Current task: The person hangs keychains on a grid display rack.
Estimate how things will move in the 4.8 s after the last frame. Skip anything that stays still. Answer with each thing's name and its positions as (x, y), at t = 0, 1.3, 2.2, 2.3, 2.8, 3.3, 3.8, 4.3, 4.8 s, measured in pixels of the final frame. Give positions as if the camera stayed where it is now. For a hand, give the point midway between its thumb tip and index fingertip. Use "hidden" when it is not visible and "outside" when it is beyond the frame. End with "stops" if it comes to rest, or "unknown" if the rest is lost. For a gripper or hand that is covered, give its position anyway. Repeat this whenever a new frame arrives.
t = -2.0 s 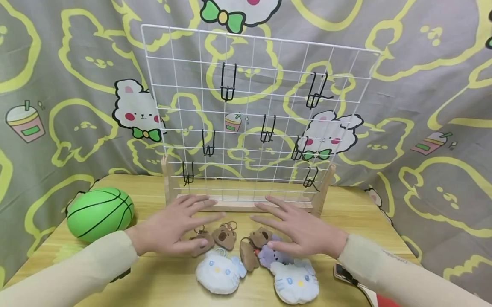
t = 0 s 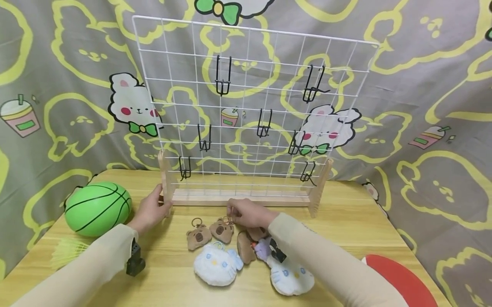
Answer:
brown capybara plush keychain: (222, 230) (237, 214) (225, 134) (224, 131) (220, 121) (217, 122) (220, 119) stops
right hand: (230, 218) (230, 186) (227, 89) (226, 85) (227, 81) (225, 84) (229, 90) (240, 97) (240, 140)

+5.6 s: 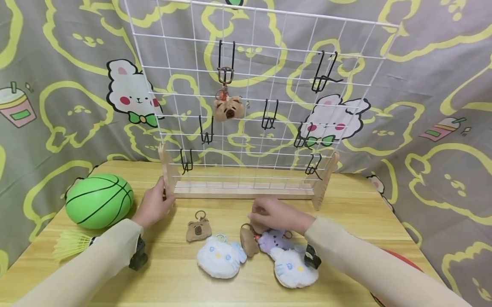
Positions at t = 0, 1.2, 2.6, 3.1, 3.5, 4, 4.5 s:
brown capybara plush keychain: (259, 226) (265, 227) (271, 217) (305, 171) (331, 130) (318, 118) (313, 117)
right hand: (252, 219) (258, 220) (268, 187) (312, 134) (355, 79) (340, 72) (332, 74)

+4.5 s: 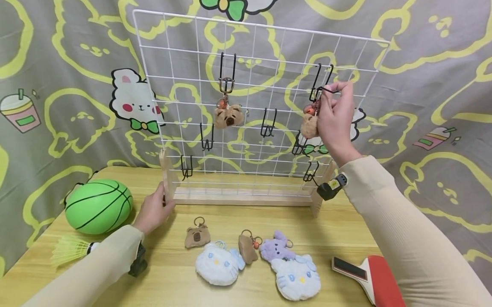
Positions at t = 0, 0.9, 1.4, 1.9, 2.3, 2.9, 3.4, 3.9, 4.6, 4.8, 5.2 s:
brown capybara plush keychain: (247, 248) (247, 248) (247, 248) (247, 248) (247, 248) (247, 249) (247, 250) (245, 249) (253, 230) (265, 224) (270, 193)
right hand: (328, 85) (350, 99) (334, 152) (263, 227) (249, 236) (249, 237) (249, 235) (252, 229) (254, 205) (258, 193) (270, 168)

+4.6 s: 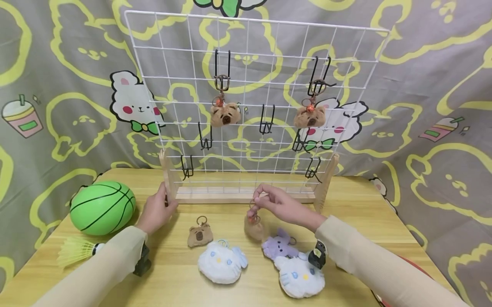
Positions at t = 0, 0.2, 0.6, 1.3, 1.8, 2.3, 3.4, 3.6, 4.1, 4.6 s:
brown capybara plush keychain: (254, 228) (266, 222) (270, 191) (267, 165) (271, 163) (267, 159) (264, 150) stops
right hand: (255, 203) (258, 191) (269, 166) (277, 130) (278, 127) (273, 125) (277, 128) (282, 134) (280, 181) (289, 232)

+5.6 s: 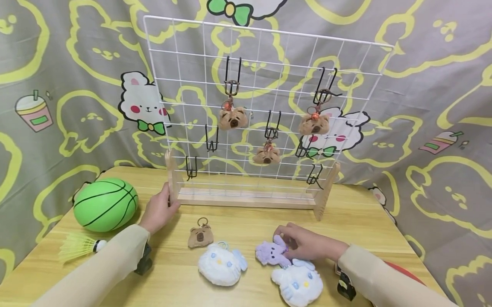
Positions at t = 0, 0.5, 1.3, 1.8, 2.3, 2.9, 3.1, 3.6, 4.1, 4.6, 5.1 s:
purple bunny plush keychain: (272, 253) (272, 254) (274, 248) (274, 245) (281, 240) (261, 224) (248, 217) (221, 189) (210, 178) (212, 169) (209, 168)
right hand: (280, 251) (283, 253) (289, 249) (291, 236) (284, 213) (261, 195) (249, 189) (225, 160) (213, 148) (216, 143) (216, 148)

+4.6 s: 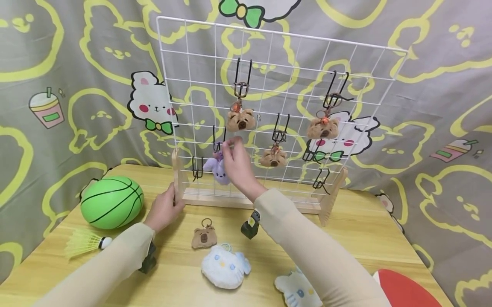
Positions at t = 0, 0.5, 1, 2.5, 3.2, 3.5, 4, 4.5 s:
white Hello Kitty plush keychain: (224, 268) (224, 268) (224, 268) (224, 273) (224, 273) (223, 271) (234, 256) (255, 241)
right hand: (223, 144) (223, 149) (229, 164) (228, 254) (230, 247) (235, 239) (244, 226) (268, 211)

